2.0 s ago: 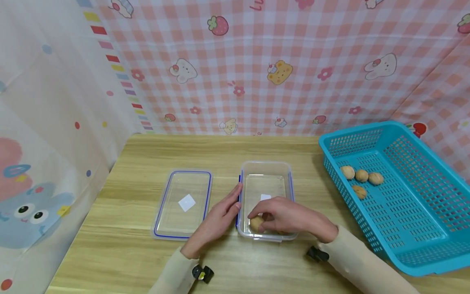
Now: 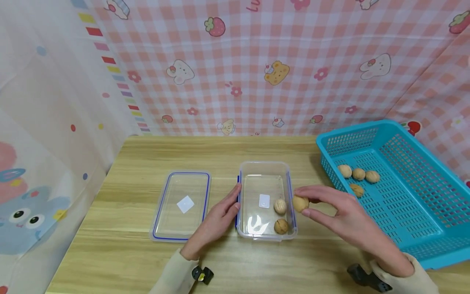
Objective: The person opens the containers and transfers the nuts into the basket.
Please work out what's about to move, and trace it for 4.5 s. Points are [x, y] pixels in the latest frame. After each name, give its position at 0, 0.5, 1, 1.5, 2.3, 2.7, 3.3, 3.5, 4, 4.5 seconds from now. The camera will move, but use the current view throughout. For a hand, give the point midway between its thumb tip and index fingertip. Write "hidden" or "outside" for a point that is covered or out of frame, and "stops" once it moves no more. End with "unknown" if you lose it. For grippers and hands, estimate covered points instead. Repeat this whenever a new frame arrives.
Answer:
tan walnut: [300, 203] [324, 196] [352, 190] [374, 180] [379, 173] [379, 175] [376, 183] [373, 186] [370, 190] [370, 190]
right hand: [296, 201] [319, 196] [346, 188] [368, 178] [369, 169] [369, 170] [365, 178] [363, 181] [359, 186] [359, 186]

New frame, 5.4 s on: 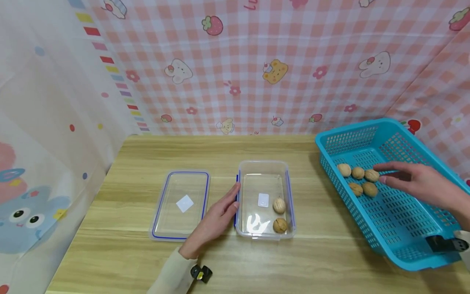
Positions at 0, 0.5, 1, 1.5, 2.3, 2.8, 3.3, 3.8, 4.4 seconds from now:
right hand: [367, 172] [366, 168] [347, 177] [320, 188] [285, 197] [272, 199] [269, 203] [269, 204] [268, 199]

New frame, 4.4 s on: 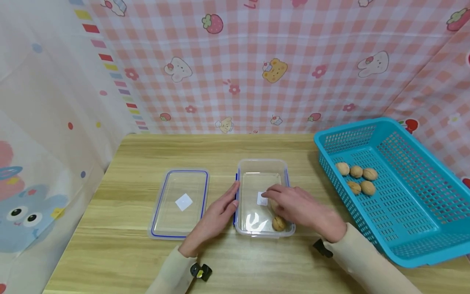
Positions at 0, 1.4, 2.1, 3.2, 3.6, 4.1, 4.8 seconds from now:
pale walnut: [274, 203] [289, 190] [335, 180] [358, 154] [352, 157] [350, 160] [350, 160]
right hand: [267, 198] [285, 190] [330, 179] [348, 150] [345, 152] [342, 156] [344, 150]

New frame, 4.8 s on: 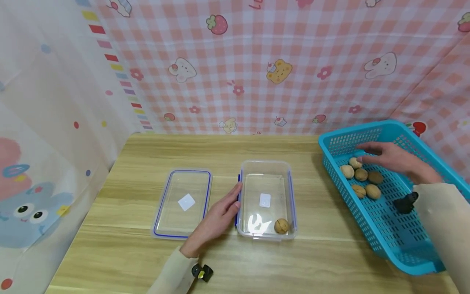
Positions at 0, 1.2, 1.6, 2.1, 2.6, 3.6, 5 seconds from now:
right hand: [349, 153] [356, 155] [346, 169] [314, 186] [286, 199] [269, 218] [275, 223]

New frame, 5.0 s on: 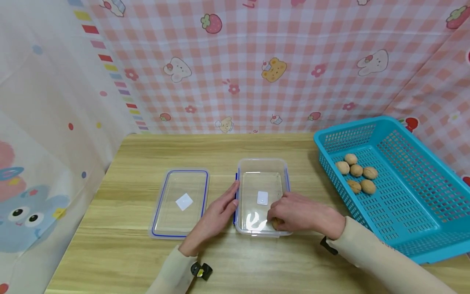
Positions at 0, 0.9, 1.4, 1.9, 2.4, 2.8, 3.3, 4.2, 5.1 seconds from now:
brown walnut: [278, 222] [272, 221] [271, 216] [275, 211] [284, 208] [301, 202] [328, 194] [365, 164] [366, 155]
right hand: [273, 220] [266, 220] [263, 216] [269, 210] [278, 207] [294, 202] [321, 192] [355, 161] [354, 151]

